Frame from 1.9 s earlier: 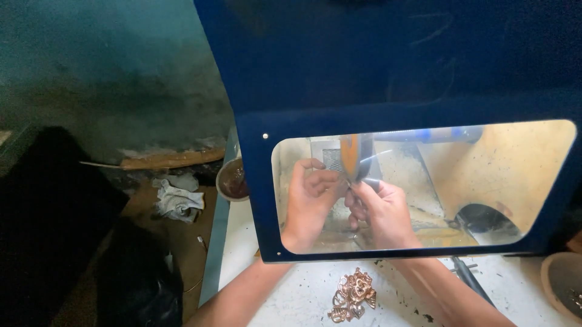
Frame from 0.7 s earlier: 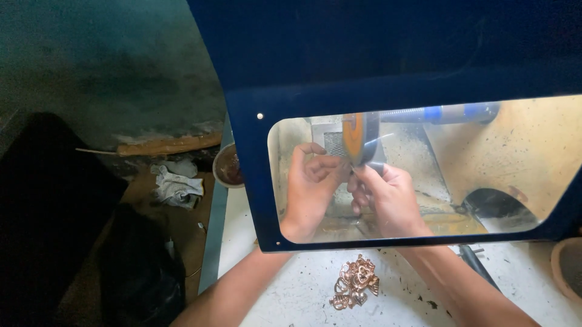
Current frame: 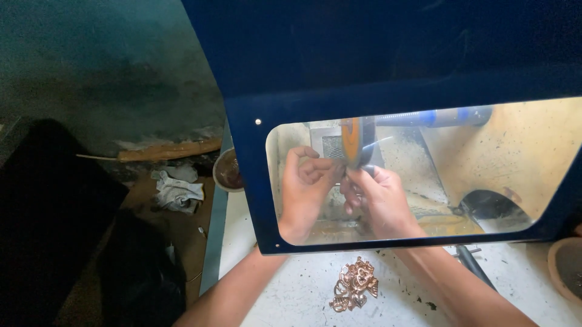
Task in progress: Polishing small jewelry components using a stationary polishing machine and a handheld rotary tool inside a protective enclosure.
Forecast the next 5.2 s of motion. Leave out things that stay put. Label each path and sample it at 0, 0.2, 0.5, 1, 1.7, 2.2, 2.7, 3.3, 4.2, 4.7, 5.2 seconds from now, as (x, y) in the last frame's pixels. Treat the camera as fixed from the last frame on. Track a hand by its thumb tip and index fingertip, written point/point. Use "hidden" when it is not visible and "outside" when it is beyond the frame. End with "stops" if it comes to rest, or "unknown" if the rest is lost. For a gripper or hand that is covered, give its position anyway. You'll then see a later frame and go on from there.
copper heart-shaped openwork pendant: (345, 171) (351, 177) (353, 177) (347, 171) (349, 190) (348, 188) (345, 189) (347, 188) (349, 175) stops
left hand: (341, 166)/(319, 152) (348, 182)/(321, 164) (350, 183)/(324, 166) (343, 166)/(326, 154) (347, 192)/(354, 184) (344, 191)/(344, 189) (342, 188)/(339, 188) (343, 184)/(343, 183) (344, 172)/(344, 161) (344, 168)/(345, 160) (339, 177)/(334, 163)
right hand: (348, 169)/(349, 189) (351, 181)/(348, 206) (354, 181)/(350, 207) (350, 168)/(349, 183) (350, 194)/(354, 223) (354, 198)/(341, 180) (347, 199)/(360, 210) (348, 193)/(346, 203) (348, 168)/(349, 181) (346, 172)/(347, 181) (347, 181)/(344, 188)

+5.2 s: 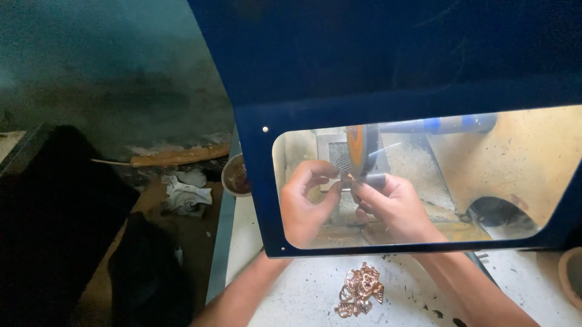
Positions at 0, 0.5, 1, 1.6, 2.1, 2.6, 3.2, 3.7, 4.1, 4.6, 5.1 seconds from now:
copper heart-shaped openwork pendant: (351, 178) (348, 192) (358, 181) (362, 179) (360, 176) (357, 174) (364, 191) (361, 177) (353, 174) (358, 188) (357, 178)
thin metal wire hook: (335, 180) (330, 191) hidden hidden hidden hidden hidden hidden hidden hidden hidden
left hand: (341, 182)/(336, 168) (347, 192)/(346, 174) (345, 178)/(334, 167) (354, 176)/(333, 176) (352, 175)/(333, 175) (350, 171)/(328, 174) (352, 186)/(329, 189) (359, 172)/(336, 177) (349, 169)/(331, 164) (354, 188)/(341, 169) (355, 172)/(345, 164)
right hand: (350, 186)/(347, 193) (353, 198)/(346, 204) (364, 178)/(361, 188) (373, 167)/(370, 176) (372, 172)/(368, 179) (368, 175)/(364, 183) (372, 197)/(357, 192) (373, 175)/(370, 180) (361, 176)/(362, 188) (361, 187)/(358, 208) (365, 176)/(365, 183)

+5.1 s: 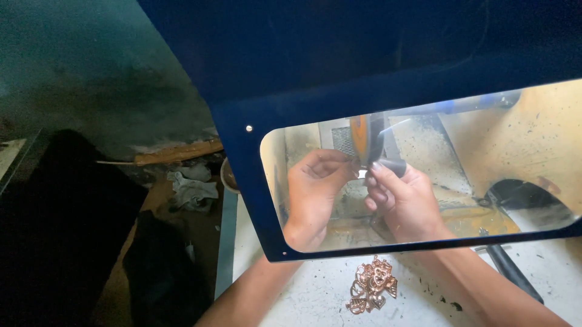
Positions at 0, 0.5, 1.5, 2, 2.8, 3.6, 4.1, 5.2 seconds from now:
left hand: (359, 162)/(347, 154) (348, 168)/(337, 152) (356, 166)/(346, 152) (353, 173)/(343, 145) (355, 167)/(353, 153) (351, 154)/(356, 147) stops
right hand: (371, 165)/(371, 173) (353, 167)/(361, 187) (360, 163)/(362, 170) (352, 177)/(357, 181) (369, 175)/(364, 177) (362, 165)/(360, 172) (363, 168)/(364, 177) (370, 166)/(367, 170)

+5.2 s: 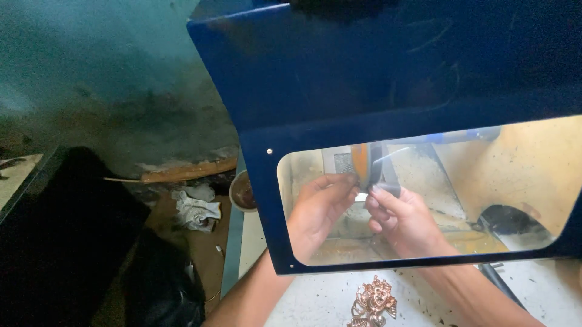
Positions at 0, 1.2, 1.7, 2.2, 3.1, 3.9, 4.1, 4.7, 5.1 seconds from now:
copper heart-shaped openwork pendant: (363, 189) (359, 198) (365, 194) (359, 188) (370, 207) (361, 190) (362, 190) (365, 214) (360, 211)
left hand: (355, 177)/(354, 175) (351, 196)/(358, 194) (354, 193)/(356, 186) (354, 181)/(350, 172) (354, 214)/(353, 206) (352, 188)/(351, 176) (354, 186)/(350, 177) (365, 228)/(371, 196) (364, 213)/(361, 195)
right hand: (371, 190)/(368, 193) (361, 214)/(365, 230) (365, 205)/(365, 212) (359, 185)/(368, 195) (363, 224)/(362, 235) (361, 189)/(368, 197) (361, 190)/(369, 196) (365, 228)/(364, 230) (371, 209)/(362, 204)

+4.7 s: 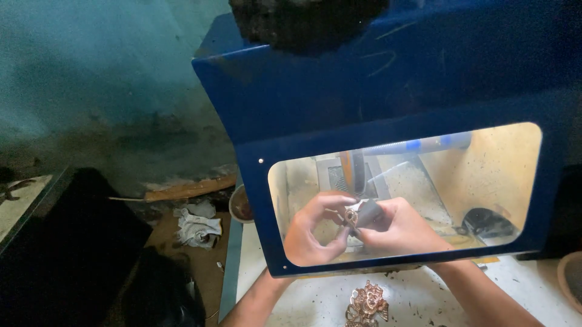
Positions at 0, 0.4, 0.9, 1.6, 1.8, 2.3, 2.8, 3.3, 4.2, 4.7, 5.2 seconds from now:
copper heart-shaped openwork pendant: (351, 218) (347, 216) (355, 217) (353, 218) (350, 213) (347, 201) (348, 210) (349, 225) (350, 208) (351, 210) (362, 230)
left hand: (350, 229)/(353, 199) (350, 217)/(346, 200) (362, 221)/(355, 211) (346, 211)/(350, 208) (346, 209)/(349, 205) (348, 192)/(348, 194) (347, 211)/(342, 197) (345, 222)/(343, 217) (348, 206)/(340, 202) (348, 200)/(342, 198) (321, 196)/(332, 198)
right hand: (352, 232)/(352, 234) (357, 214)/(350, 210) (357, 207)/(374, 181) (352, 221)/(354, 194) (347, 218)/(348, 232) (350, 198)/(348, 210) (349, 216)/(350, 228) (350, 229)/(344, 229) (355, 208)/(355, 227) (353, 201)/(351, 224) (362, 228)/(361, 233)

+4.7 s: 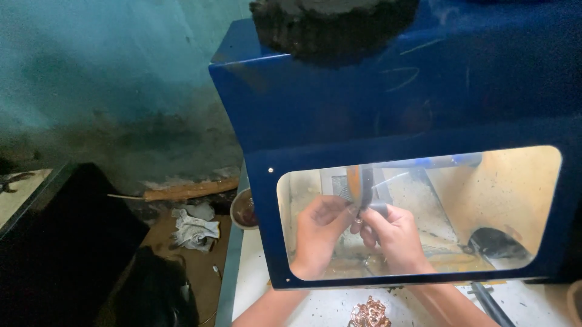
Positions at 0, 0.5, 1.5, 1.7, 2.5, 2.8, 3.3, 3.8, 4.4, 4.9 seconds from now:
copper heart-shaped openwork pendant: (357, 218) (368, 238) (442, 282) (442, 282) (442, 282) (442, 282) hidden hidden hidden hidden
small copper jewelry piece: hidden hidden hidden hidden hidden (358, 310) (357, 224) (357, 215) (357, 203) (355, 202)
left hand: (356, 207)/(349, 205) (327, 201)/(338, 204) (331, 202)/(342, 208) (331, 202)/(342, 207) (329, 201)/(342, 208) (330, 200)/(342, 209) (350, 212)/(355, 212) (352, 213)/(354, 205) (353, 201)/(345, 189) (353, 199)/(343, 186)
right hand: (360, 209)/(357, 232) (369, 237)/(367, 242) outside/(513, 323) outside (366, 319)/(381, 312) (361, 309)/(375, 316) (355, 228)/(365, 208) (357, 222)/(370, 200) (361, 205)/(371, 192) (356, 204)/(375, 187)

